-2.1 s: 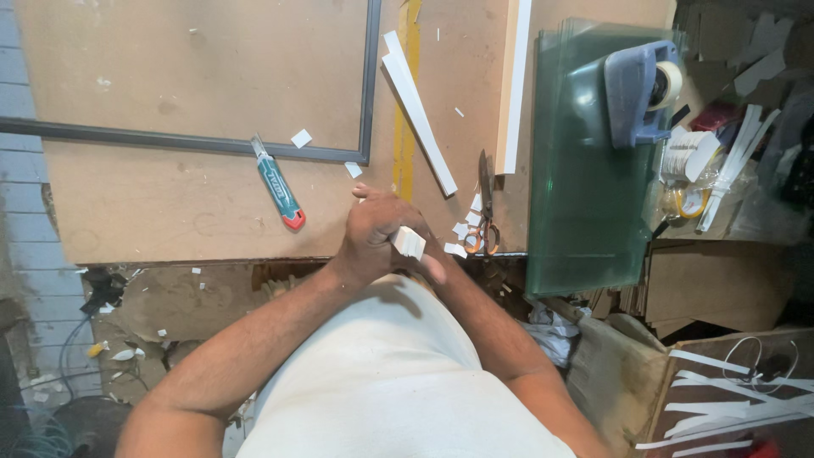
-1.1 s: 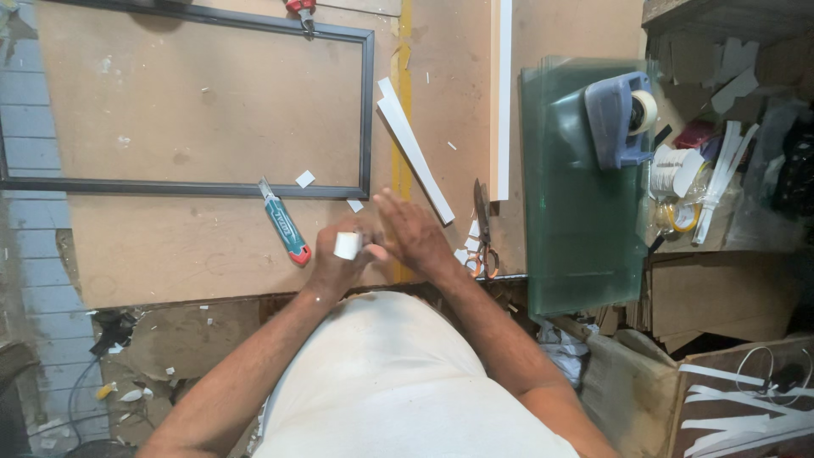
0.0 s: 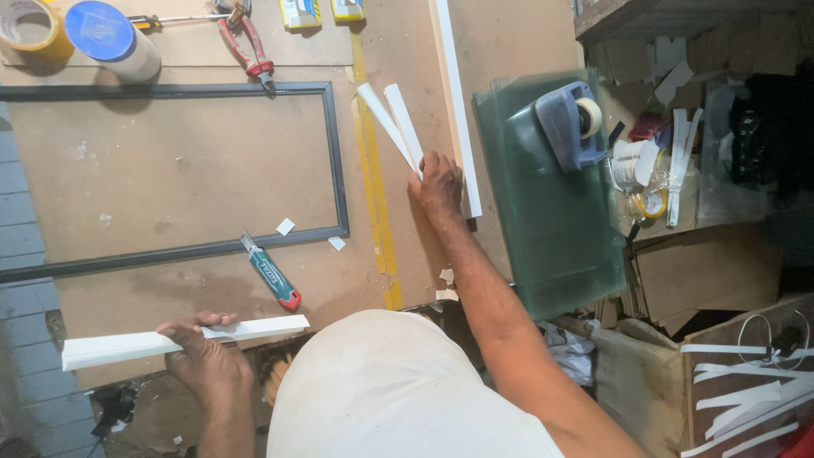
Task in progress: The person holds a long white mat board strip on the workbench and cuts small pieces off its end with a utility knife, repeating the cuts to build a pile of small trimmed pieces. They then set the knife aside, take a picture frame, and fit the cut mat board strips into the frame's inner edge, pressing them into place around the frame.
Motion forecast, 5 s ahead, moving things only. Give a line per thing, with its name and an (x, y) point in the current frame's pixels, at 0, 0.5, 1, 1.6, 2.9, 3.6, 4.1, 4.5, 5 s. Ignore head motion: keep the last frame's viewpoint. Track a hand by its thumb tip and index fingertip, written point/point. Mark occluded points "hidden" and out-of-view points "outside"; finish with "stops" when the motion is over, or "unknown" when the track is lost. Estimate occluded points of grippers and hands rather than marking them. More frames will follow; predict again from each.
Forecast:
thick stack of white mat board strips: (188, 340) (197, 335) (203, 335) (250, 267) (236, 331) (237, 298) (209, 318) (204, 312) (221, 306)
thin bunch of white mat board strips: (408, 144) (441, 136) (443, 137) (436, 155) stops
teal and red utility knife: (272, 275) (272, 275) (272, 275) (272, 275) (272, 275) (272, 275) (346, 274) (356, 282) (356, 282)
left hand: (168, 329)/(190, 332) (178, 323)/(201, 330) (183, 320)/(203, 330) (228, 280)/(273, 259) (210, 345)/(214, 335) (210, 335)/(208, 316) (239, 319)/(236, 310) (233, 314)/(229, 295) (209, 316)/(215, 295)
right hand: (411, 164)/(420, 156) (445, 156)/(449, 149) (452, 156)/(451, 157) (337, 276)/(336, 264) (222, 328)/(220, 313) (254, 315)/(241, 288) (314, 306)/(327, 278) (268, 303)/(257, 293) (276, 302)/(255, 286)

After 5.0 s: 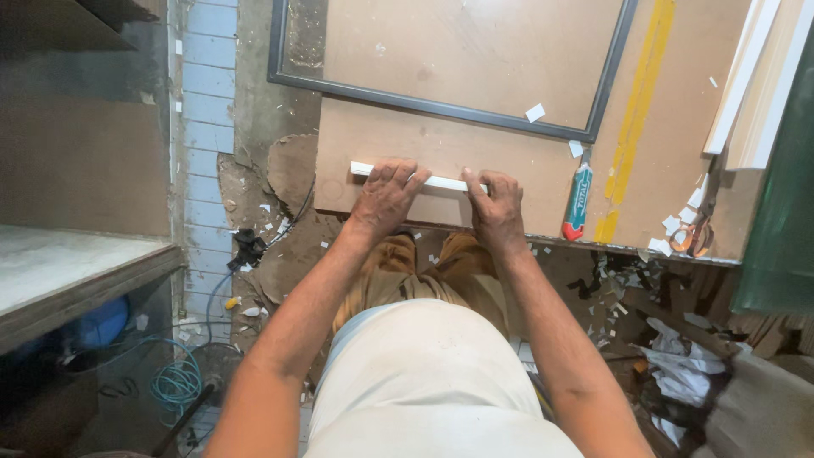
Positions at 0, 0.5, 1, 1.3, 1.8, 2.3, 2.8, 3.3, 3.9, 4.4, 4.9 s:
left hand: (413, 186)/(431, 165) (413, 185)/(428, 167) (410, 188)/(418, 170) (393, 197)/(386, 173) (348, 185)/(337, 177) (347, 185)/(337, 179) (353, 193)/(342, 180) (352, 190)/(338, 178) (340, 186)/(333, 176) (336, 185)/(329, 177) (425, 197)/(429, 175)
right hand: (472, 195)/(466, 171) (488, 196)/(482, 174) (490, 195)/(490, 174) (486, 192)/(484, 188) (488, 194)/(487, 189) (489, 198)/(495, 186) (489, 201)/(492, 192) (489, 201)/(491, 193) (488, 200)/(488, 187) stops

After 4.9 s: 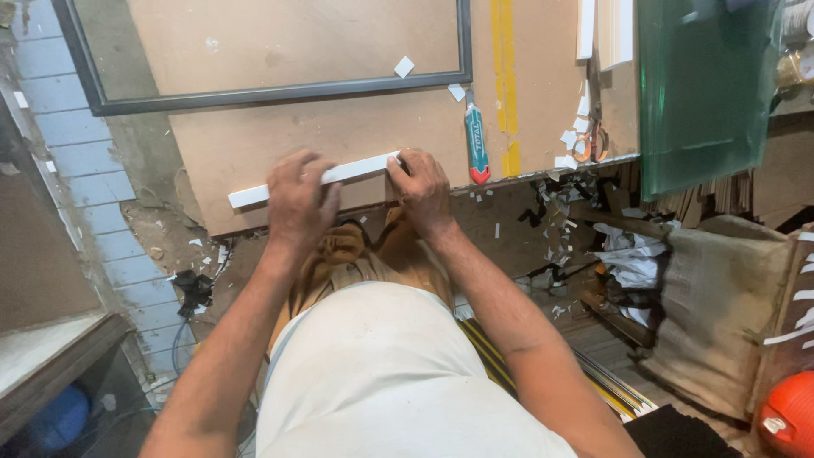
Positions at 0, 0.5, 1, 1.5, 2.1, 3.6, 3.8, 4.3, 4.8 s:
teal and red utility knife: (476, 141) (473, 129) (421, 205) (401, 194) (401, 193) (401, 191) (404, 198) (408, 194) (402, 191)
left hand: (333, 184)/(326, 162) (383, 176)/(385, 166) (380, 176)/(375, 161) stops
right hand: (394, 168)/(388, 154) (451, 144)/(474, 123) (418, 197)/(424, 181) (395, 196)/(397, 163) (394, 193)/(393, 159) (396, 189)/(395, 158) (396, 195)/(398, 167) (402, 193)/(406, 165) (394, 188)/(394, 157)

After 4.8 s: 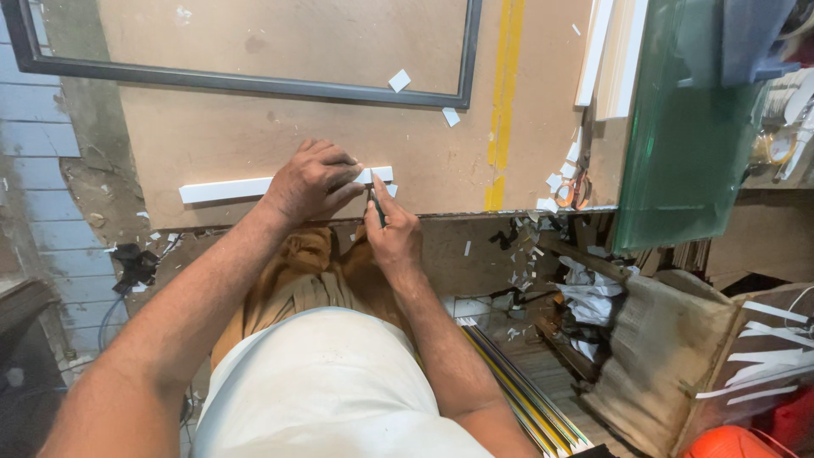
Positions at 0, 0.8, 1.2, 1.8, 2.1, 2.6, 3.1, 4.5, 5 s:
teal and red utility knife: (378, 210) (384, 212) (381, 210) (383, 230) (381, 210) (380, 219) (395, 224) (381, 210) (378, 220)
small white mat board piece: hidden hidden hidden hidden hidden hidden (382, 198) (352, 206) (352, 206)
right hand: (370, 204)/(374, 171) (376, 211)/(383, 183) (372, 203)/(376, 172) (376, 223)/(383, 193) (373, 202)/(379, 171) (374, 217)/(379, 187) (386, 216)/(397, 186) (373, 204)/(379, 173) (373, 213)/(379, 182)

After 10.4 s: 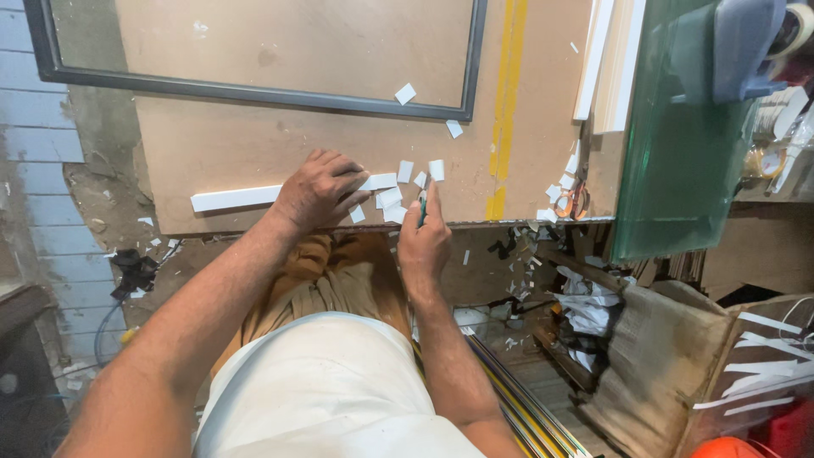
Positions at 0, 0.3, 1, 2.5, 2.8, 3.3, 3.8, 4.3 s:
teal and red utility knife: (421, 214) (387, 214) (382, 236) (395, 217) (382, 213) (378, 233) (394, 219) (381, 214)
right hand: (411, 202)/(430, 176) (378, 209)/(387, 180) (378, 235)/(381, 206) (388, 209)/(399, 179) (376, 209)/(381, 175) (371, 230)/(376, 202) (388, 212)/(399, 184) (374, 209)/(378, 178)

